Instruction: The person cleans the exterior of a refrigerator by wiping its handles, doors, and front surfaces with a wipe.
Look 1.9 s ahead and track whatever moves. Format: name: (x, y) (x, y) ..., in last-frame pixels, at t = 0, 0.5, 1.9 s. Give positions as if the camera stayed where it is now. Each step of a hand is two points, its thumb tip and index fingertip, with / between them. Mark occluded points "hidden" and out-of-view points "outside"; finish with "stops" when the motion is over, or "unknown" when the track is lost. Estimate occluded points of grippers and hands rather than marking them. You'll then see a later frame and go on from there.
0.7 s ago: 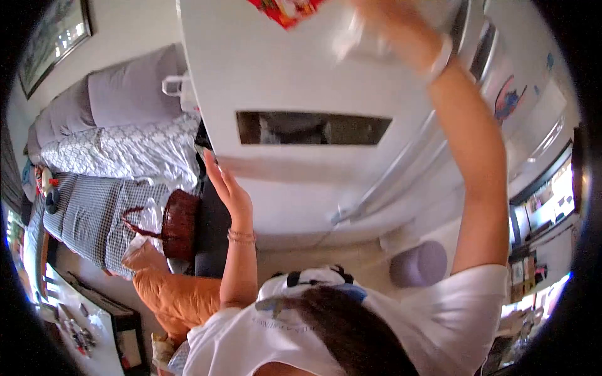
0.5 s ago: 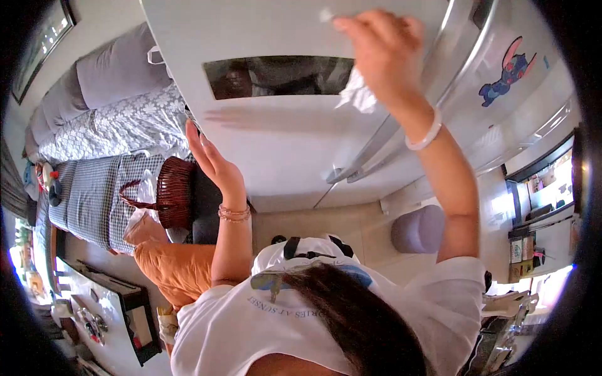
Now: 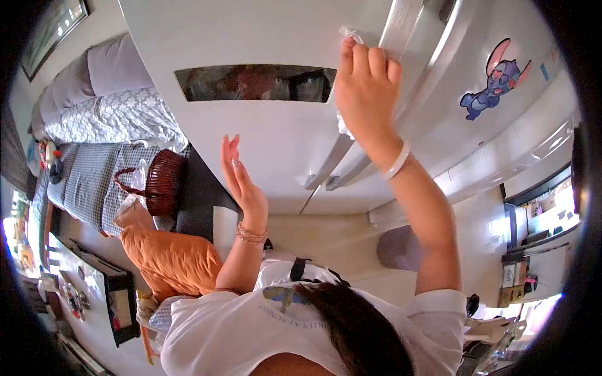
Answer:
crumpled white wipe: (348, 80) (325, 68) (335, 65)
left hand: (235, 162)/(227, 138) (191, 128)/(175, 114) (184, 105)/(162, 92)
right hand: (351, 62)/(350, 40) (345, 37)/(347, 22) (343, 66)/(349, 52)

